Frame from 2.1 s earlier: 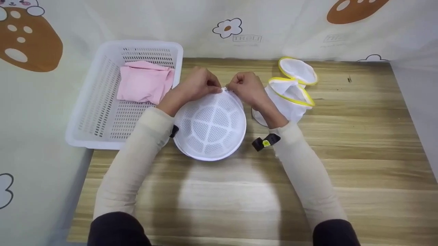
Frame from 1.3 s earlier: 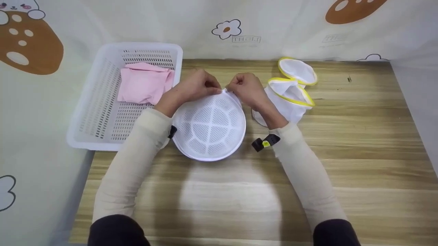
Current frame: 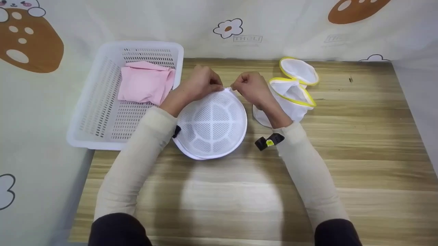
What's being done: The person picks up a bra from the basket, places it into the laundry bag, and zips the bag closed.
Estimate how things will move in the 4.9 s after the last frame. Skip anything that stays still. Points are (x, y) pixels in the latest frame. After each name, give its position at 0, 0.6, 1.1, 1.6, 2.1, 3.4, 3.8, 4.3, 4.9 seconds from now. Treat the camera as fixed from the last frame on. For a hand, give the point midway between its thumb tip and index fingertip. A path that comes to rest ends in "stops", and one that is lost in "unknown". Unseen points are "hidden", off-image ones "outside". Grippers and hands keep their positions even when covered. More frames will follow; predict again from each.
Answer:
white round mesh laundry bag: (211, 124) (212, 124) (213, 125) (211, 124) (217, 124) (215, 126) (214, 127) (220, 133) (226, 126)
left hand: (220, 90) (213, 88) (220, 91) (215, 89) (213, 90) (219, 94) (217, 94) (217, 99) (216, 93)

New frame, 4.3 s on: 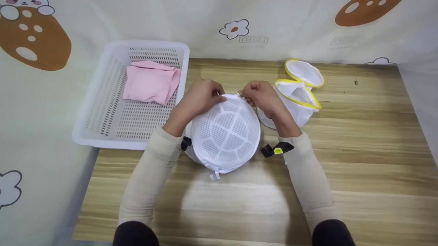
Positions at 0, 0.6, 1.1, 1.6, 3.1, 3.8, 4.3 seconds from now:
white round mesh laundry bag: (225, 133) (230, 127) (233, 128) stops
right hand: (240, 96) (244, 92) (244, 91) (245, 93) (253, 92) stops

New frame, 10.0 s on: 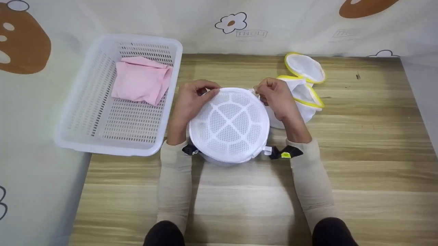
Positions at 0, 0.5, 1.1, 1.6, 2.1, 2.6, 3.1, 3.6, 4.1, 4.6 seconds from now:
left hand: (216, 91) (214, 91) (218, 95) (213, 91) (212, 92) (218, 93) (213, 91) (208, 88) (213, 92) (208, 89)

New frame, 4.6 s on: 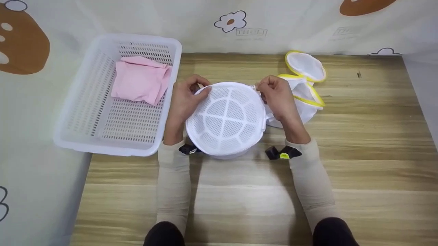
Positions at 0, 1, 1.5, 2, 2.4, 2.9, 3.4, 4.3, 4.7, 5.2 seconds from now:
white round mesh laundry bag: (225, 120) (228, 124) (223, 121) (224, 120) (225, 121) (225, 122) (222, 121) (226, 123) (226, 124) (232, 128)
left hand: (207, 88) (214, 94) (207, 90) (206, 88) (212, 92) (211, 93) (207, 92) (209, 93) (211, 92) (220, 99)

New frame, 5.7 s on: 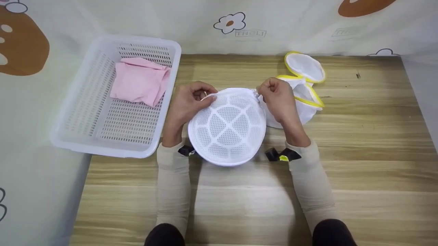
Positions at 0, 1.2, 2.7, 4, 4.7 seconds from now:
white round mesh laundry bag: (227, 126) (223, 125) (223, 71) (223, 65) (222, 67)
yellow-trimmed mesh laundry bag: (301, 93) (301, 93) (291, 97) (284, 100) (277, 104)
left hand: (212, 97) (227, 154) (226, 76) (220, 74) unknown
right hand: (257, 92) (284, 93) (314, 104) (312, 85) (304, 90)

